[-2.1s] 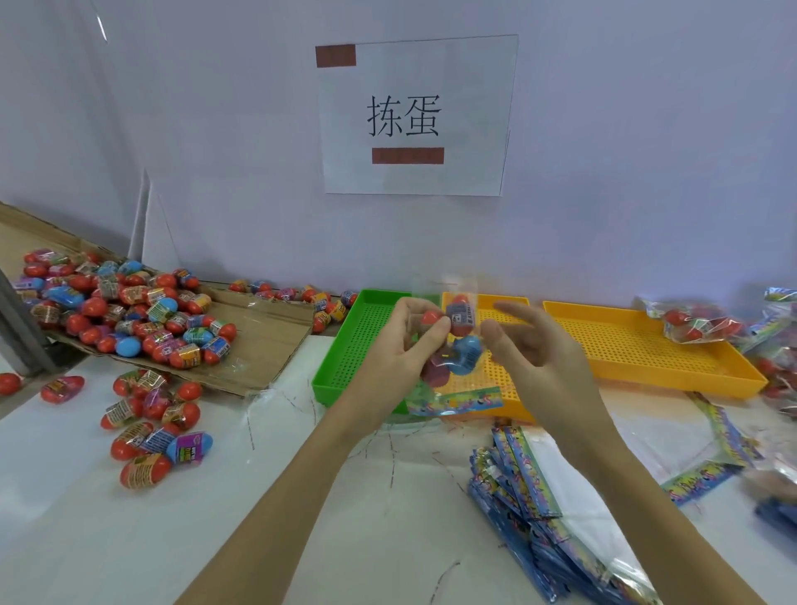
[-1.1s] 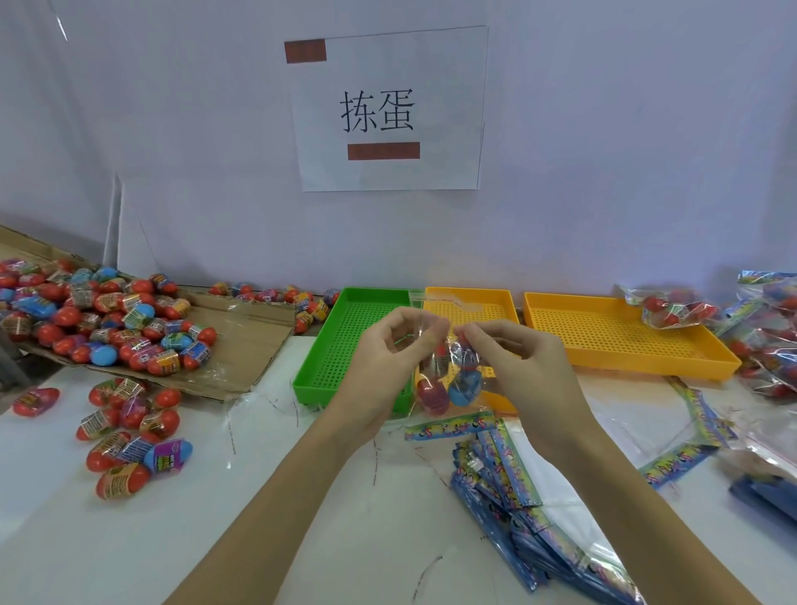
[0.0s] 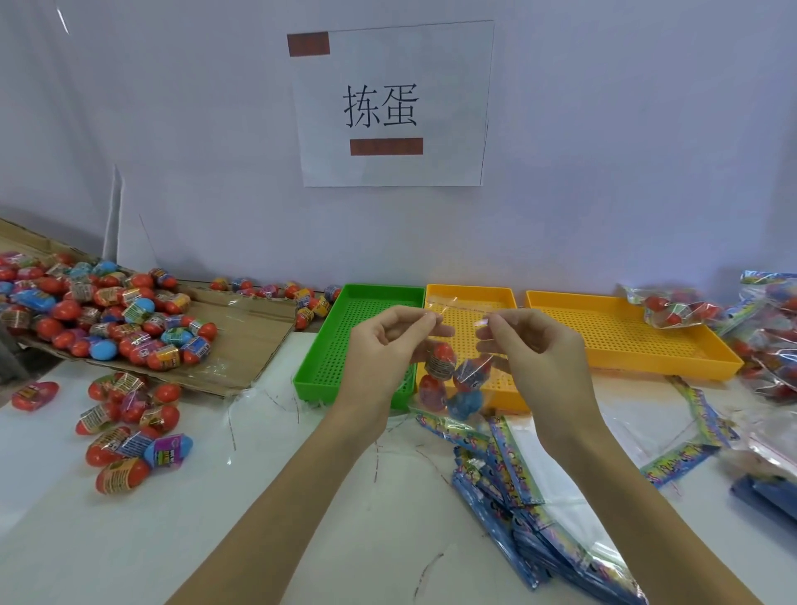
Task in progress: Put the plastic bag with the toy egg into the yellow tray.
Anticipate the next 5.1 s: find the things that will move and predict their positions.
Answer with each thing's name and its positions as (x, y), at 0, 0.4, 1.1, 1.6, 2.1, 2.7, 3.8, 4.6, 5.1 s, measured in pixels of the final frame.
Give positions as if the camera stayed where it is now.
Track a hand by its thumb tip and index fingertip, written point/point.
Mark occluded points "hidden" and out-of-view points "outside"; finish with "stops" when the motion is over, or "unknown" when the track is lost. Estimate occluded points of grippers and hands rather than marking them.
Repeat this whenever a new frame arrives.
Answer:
clear bag of four toy eggs: (453, 378) (451, 394) (455, 401) (434, 374) (415, 387) (419, 389) (438, 381) (449, 386) (460, 394)
thin clear adhesive backing strip: hidden hidden hidden (490, 313) (568, 343) (549, 341) hidden hidden hidden
left hand: (430, 322)/(438, 320) (447, 328)/(456, 322) (457, 337)/(468, 336) (403, 313)/(417, 310) (395, 319)/(408, 317) (402, 318)/(414, 316) (413, 315)/(425, 312) (432, 338)/(426, 326) (422, 348)/(421, 334)
right hand: (494, 316)/(490, 316) (465, 330)/(466, 314) (476, 335)/(477, 330) (564, 309)/(565, 316) (624, 336)/(621, 338) (588, 329)/(574, 310) (515, 318)/(498, 313) (480, 337)/(476, 337) (495, 346)/(487, 335)

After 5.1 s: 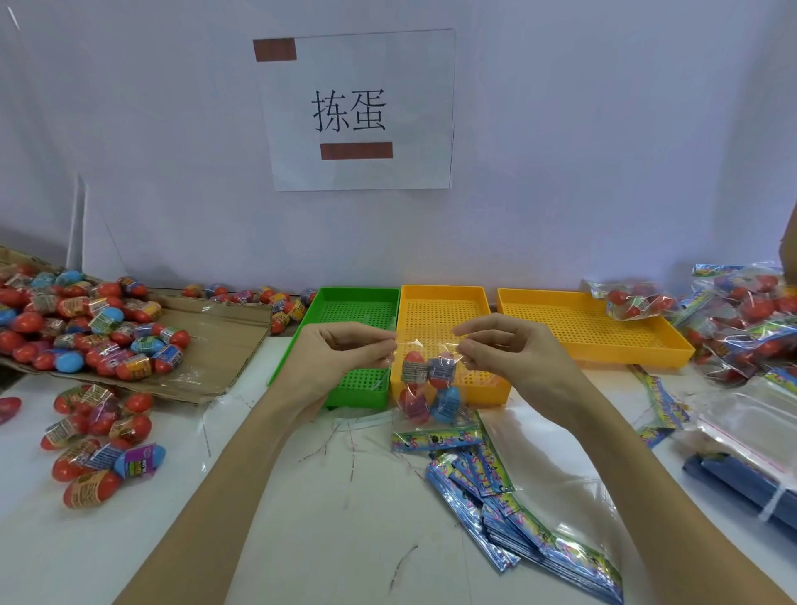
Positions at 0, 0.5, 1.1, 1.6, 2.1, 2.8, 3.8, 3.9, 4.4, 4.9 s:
clear bag of four toy eggs: (431, 390) (432, 388) (436, 390) (414, 375) (425, 362) (423, 336) (426, 357) (416, 366) (426, 360) (417, 361)
left hand: (393, 347)/(393, 334) (384, 356)/(394, 346) (402, 352)/(394, 339) (390, 325)/(389, 327) (389, 323)/(393, 327) (379, 305)/(394, 323) (395, 311)/(409, 331) (394, 312)/(408, 325) (399, 315)/(406, 331) (391, 313)/(402, 319)
right hand: (463, 342)/(456, 332) (472, 345)/(458, 344) (457, 342)/(455, 327) (440, 345)/(437, 348) (466, 321)/(452, 332) (464, 324)/(456, 330) (441, 340)/(437, 336) (436, 344)/(431, 347) (445, 328)/(438, 341) (451, 329)/(436, 327)

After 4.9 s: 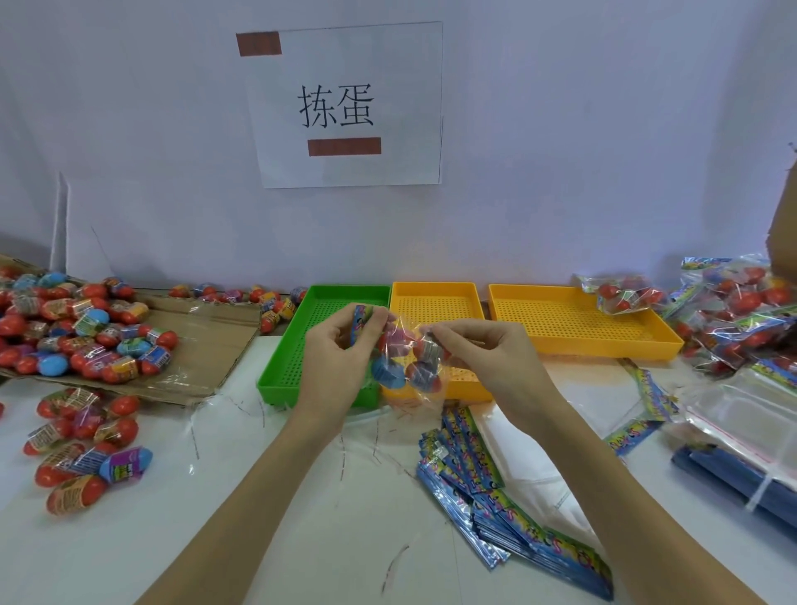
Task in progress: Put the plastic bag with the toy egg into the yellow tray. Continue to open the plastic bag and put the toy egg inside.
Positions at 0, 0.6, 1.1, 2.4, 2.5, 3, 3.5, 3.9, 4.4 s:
clear bag of four toy eggs: (406, 358) (406, 338) (404, 364) (728, 338) stops
clear plastic bag with colorful header: hidden hidden hidden hidden hidden (509, 431) (504, 450) (422, 359) (420, 329)
left hand: (380, 311)/(391, 316) (384, 318)/(408, 317) (385, 328)/(386, 314) (492, 430)/(497, 398) (515, 475)/(524, 439) (460, 429)/(482, 433) (479, 456)/(488, 440) (397, 325)/(411, 354) (399, 328)/(392, 342)
right hand: (441, 325)/(426, 324) (437, 322)/(435, 309) (434, 328)/(422, 322) (510, 300)/(501, 289) (503, 308)/(491, 298) (509, 316)/(491, 314) (501, 309)/(482, 320) (499, 289)/(456, 318) (470, 317)/(456, 321)

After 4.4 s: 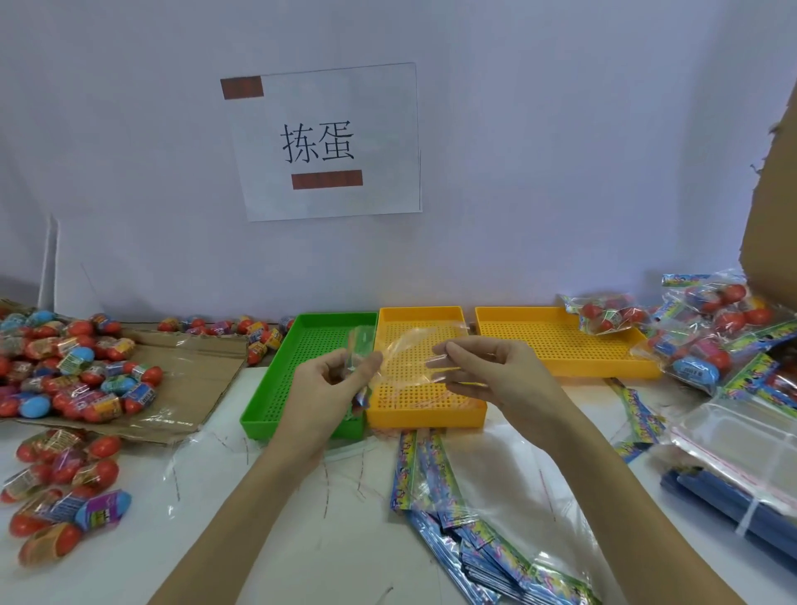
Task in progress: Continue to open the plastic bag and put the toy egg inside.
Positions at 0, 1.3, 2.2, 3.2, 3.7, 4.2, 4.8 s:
clear plastic bag with colorful header: (401, 358) (370, 355) (380, 379) (354, 344) (330, 340) (333, 375) (338, 374)
blue toy egg with purple label: (103, 510) (103, 510) (103, 510) (103, 510) (94, 511) (301, 335) (352, 344)
left hand: (379, 358)/(374, 371) (372, 349)/(351, 342) (385, 373)/(378, 361) (358, 356)/(334, 331) (334, 353)/(312, 340) (323, 353)/(313, 333) (370, 363)/(354, 335)
right hand: (450, 345)/(437, 349) (401, 372)/(402, 368) (418, 348)/(411, 355) (384, 350)/(370, 347) (84, 538)/(65, 501) (284, 355)/(290, 311) (359, 349)/(356, 328)

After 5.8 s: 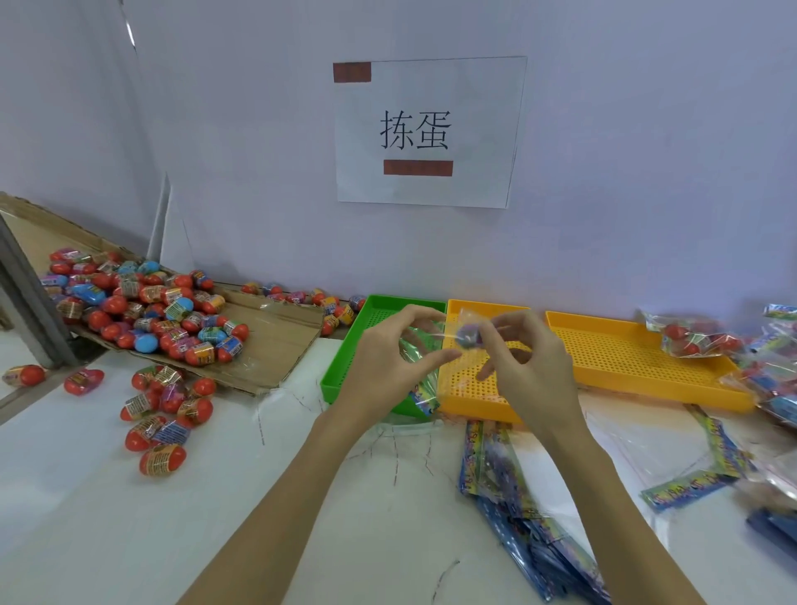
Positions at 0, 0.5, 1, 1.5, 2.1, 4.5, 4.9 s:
clear plastic bag with colorful header: (438, 355) (445, 363) (416, 396) (441, 345) (429, 335) (398, 327) (406, 322)
blue toy egg with purple label: (468, 334) (475, 339) (446, 362) (474, 333) (454, 346) (403, 349) (400, 347)
red toy egg with brown label: (146, 433) (146, 433) (146, 433) (146, 433) (146, 433) hidden (284, 286)
left hand: (459, 354)/(443, 318) (471, 351)/(458, 329) (425, 326)/(428, 341) (424, 310)/(422, 324) (439, 344)/(432, 320) (409, 329)/(408, 330) (378, 343)/(390, 333)
right hand: (484, 320)/(489, 323) (472, 334)/(479, 322) (435, 362)/(437, 350) (473, 330)/(477, 317) (498, 319)/(497, 305) unknown

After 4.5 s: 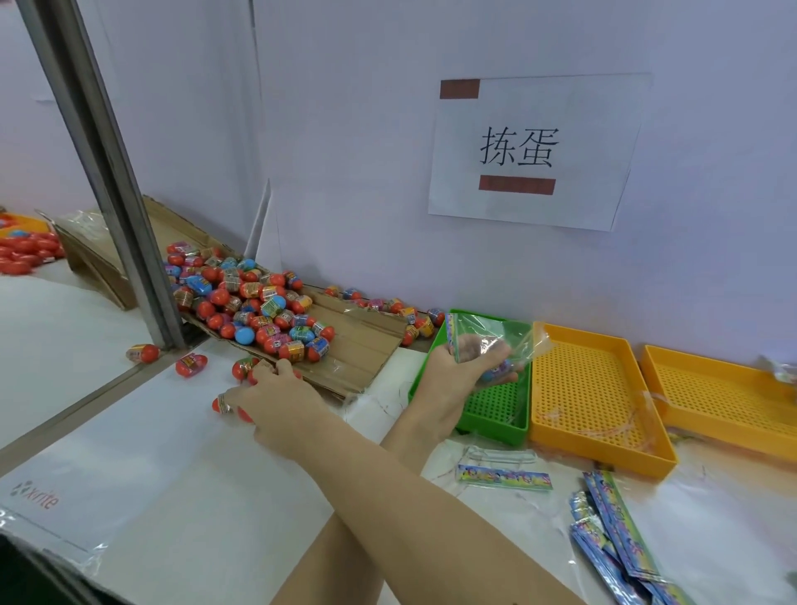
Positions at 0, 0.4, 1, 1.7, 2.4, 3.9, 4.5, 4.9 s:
clear plastic bag with colorful header: (493, 347) (501, 343) (485, 342) (532, 362) (513, 356) (542, 381) (567, 399) (565, 406)
blue toy egg with purple label: (497, 371) (494, 368) (489, 364) (528, 384) (530, 381) (526, 411) (579, 411) (575, 426)
red toy egg with brown label: hidden (382, 294) (646, 378) (636, 353) (630, 361) (548, 372) (574, 388) (580, 388)
left hand: (507, 351)/(501, 351) (467, 361)/(483, 352) (503, 345)/(496, 337) (557, 384)/(549, 336) (546, 361)/(545, 348) (575, 386)/(555, 373) (563, 369)/(565, 360) (559, 365)/(571, 353)

